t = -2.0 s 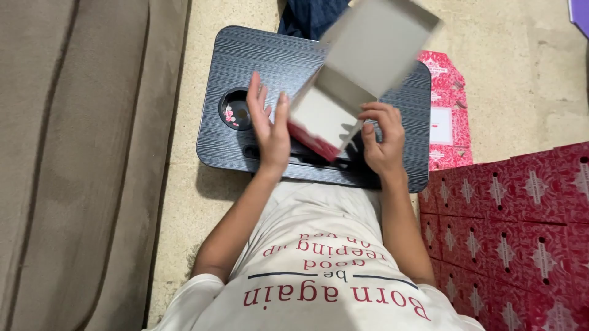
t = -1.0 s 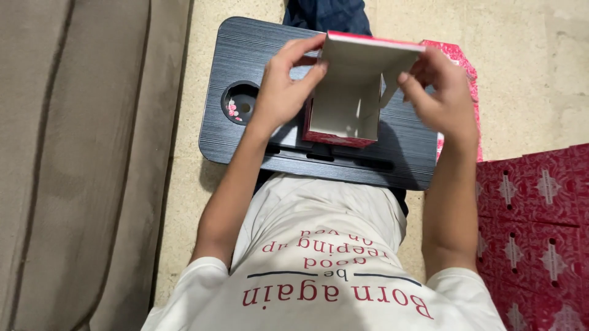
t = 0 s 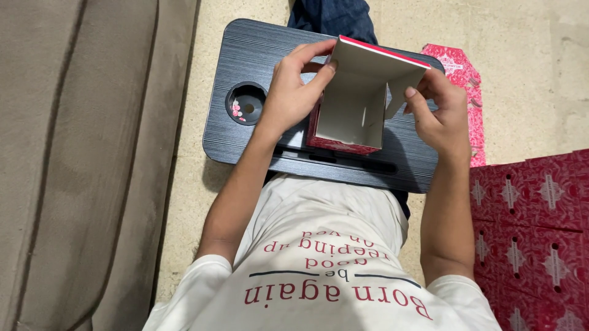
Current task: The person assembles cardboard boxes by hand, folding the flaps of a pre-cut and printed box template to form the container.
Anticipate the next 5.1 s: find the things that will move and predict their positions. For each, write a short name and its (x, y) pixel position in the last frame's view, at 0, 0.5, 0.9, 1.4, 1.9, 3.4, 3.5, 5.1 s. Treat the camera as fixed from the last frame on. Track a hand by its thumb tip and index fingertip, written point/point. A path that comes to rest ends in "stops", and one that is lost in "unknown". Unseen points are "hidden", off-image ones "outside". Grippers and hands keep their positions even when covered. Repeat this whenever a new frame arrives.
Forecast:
red patterned cardboard box: (353, 99) (354, 100) (352, 108) (353, 108) (351, 109) (344, 102) (340, 100) outside
left hand: (331, 64)/(338, 41) (332, 63)/(340, 42) (327, 86)/(332, 64) (318, 122)/(327, 103) (324, 138)/(327, 122) (334, 134)/(328, 85) (329, 135)/(325, 87) (338, 140)/(332, 115)
right hand: (410, 88)/(406, 73) (407, 91)/(404, 76) (401, 105)/(402, 82) (388, 134)/(386, 109) (376, 144)/(376, 128) (351, 130)/(358, 85) (347, 136)/(354, 84) outside

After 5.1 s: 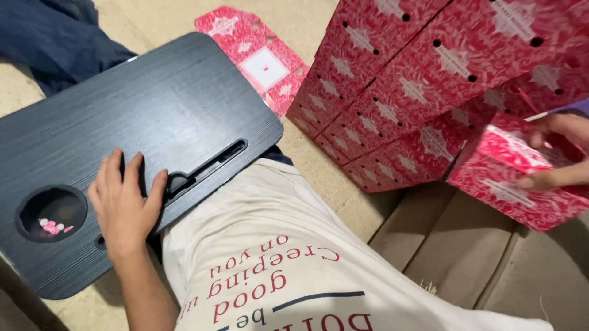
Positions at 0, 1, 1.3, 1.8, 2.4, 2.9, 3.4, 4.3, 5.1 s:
red patterned cardboard box: (520, 172) (449, 152) (449, 152) (449, 152) (449, 156) (443, 155) stops
right hand: (525, 189)/(538, 151) (438, 163)/(456, 144) (437, 161)/(457, 145) (437, 160)/(455, 143) (428, 136)/(474, 153) (415, 127)/(455, 149) (418, 126)/(456, 155) (414, 138)/(452, 155) (417, 137)/(444, 150)

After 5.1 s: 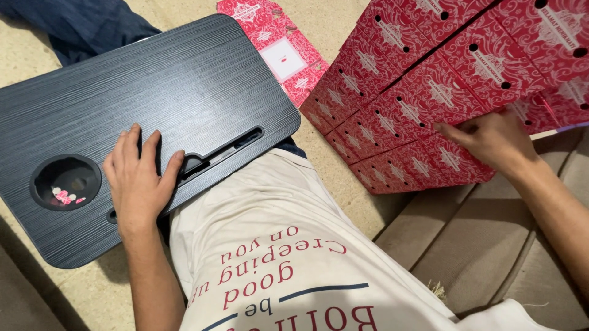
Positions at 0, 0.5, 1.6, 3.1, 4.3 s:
flat red printed box template: (282, 57) (282, 57) (282, 57) (282, 57) (266, 54)
left hand: (178, 153)/(157, 135) (178, 153)/(157, 135) (178, 154)/(157, 136) (177, 156)/(152, 137) (172, 169)/(147, 151)
right hand: (436, 131)/(463, 146) (438, 129)/(479, 148) (448, 151)/(498, 156) (367, 166)/(372, 165) (275, 49)/(276, 51)

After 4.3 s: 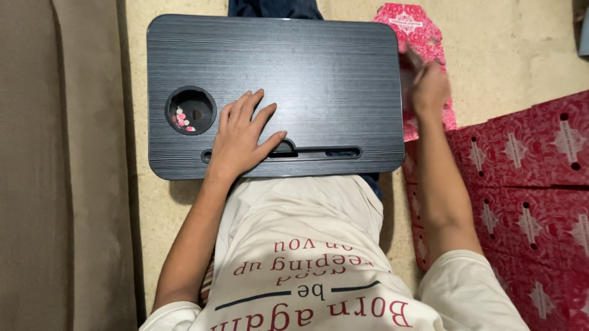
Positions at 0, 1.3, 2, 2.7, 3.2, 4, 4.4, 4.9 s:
flat red printed box template: (419, 74) (289, 92) (263, 92) stops
left hand: (284, 133)/(274, 107) (306, 132)/(302, 105) (330, 135)/(316, 102) (328, 129)/(325, 102) (330, 127)/(327, 101) (332, 126)/(324, 97) (334, 126)/(327, 98) (342, 143)/(330, 103)
right hand: (423, 71)/(423, 73) (426, 117)/(409, 109) (339, 91)/(334, 86) (341, 111)/(345, 118) (343, 82)/(348, 91) (343, 109)/(354, 126) (343, 60)/(353, 78) (377, 94)/(371, 88)

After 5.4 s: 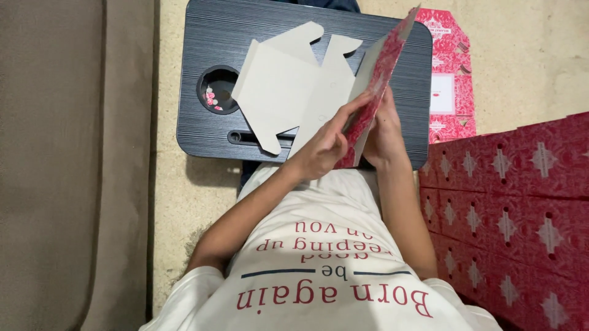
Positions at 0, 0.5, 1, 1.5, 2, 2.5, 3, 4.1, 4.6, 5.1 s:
flat red printed box template: (329, 92) (321, 81) (310, 87) (311, 83) (311, 83) (313, 89) (332, 95) (344, 84) (329, 73) (287, 89)
left hand: (349, 144)/(371, 97) (306, 106)/(310, 82) (331, 117)/(321, 87) (342, 122)/(325, 87) (342, 123)/(325, 87) (327, 109)/(310, 71) (292, 79)/(292, 50) (316, 140)/(311, 102) (319, 139)/(313, 111) (224, 95)/(219, 65)
right hand: (368, 103)/(372, 83) (342, 93)/(352, 73) (343, 99)/(349, 90) (351, 110)/(351, 117) (352, 80)/(352, 85) (343, 49)/(344, 53) (383, 135)/(379, 103) (389, 126)/(392, 117) (348, 137)/(356, 109) (311, 155)/(303, 129)

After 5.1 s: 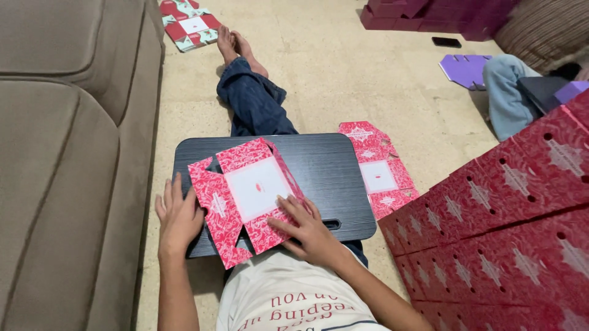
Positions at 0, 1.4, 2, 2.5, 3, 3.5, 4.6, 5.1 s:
flat red printed box template: (250, 195) (253, 185) (255, 185) (252, 185) (258, 184) (257, 182) (318, 125) (252, 165)
left hand: (202, 209)/(197, 187) (297, 174)/(295, 160) (298, 175)/(295, 162) (297, 173)/(290, 158) (286, 169)/(290, 145) (265, 205)/(284, 149) (279, 199)/(264, 165) (294, 195)/(285, 168)
right hand: (279, 244)/(267, 222) (307, 192)/(310, 197) (304, 157)/(306, 161) (327, 178)/(321, 174) (305, 189)/(302, 175) (300, 193)/(290, 171) (416, 148)/(447, 141) (296, 239)/(287, 232)

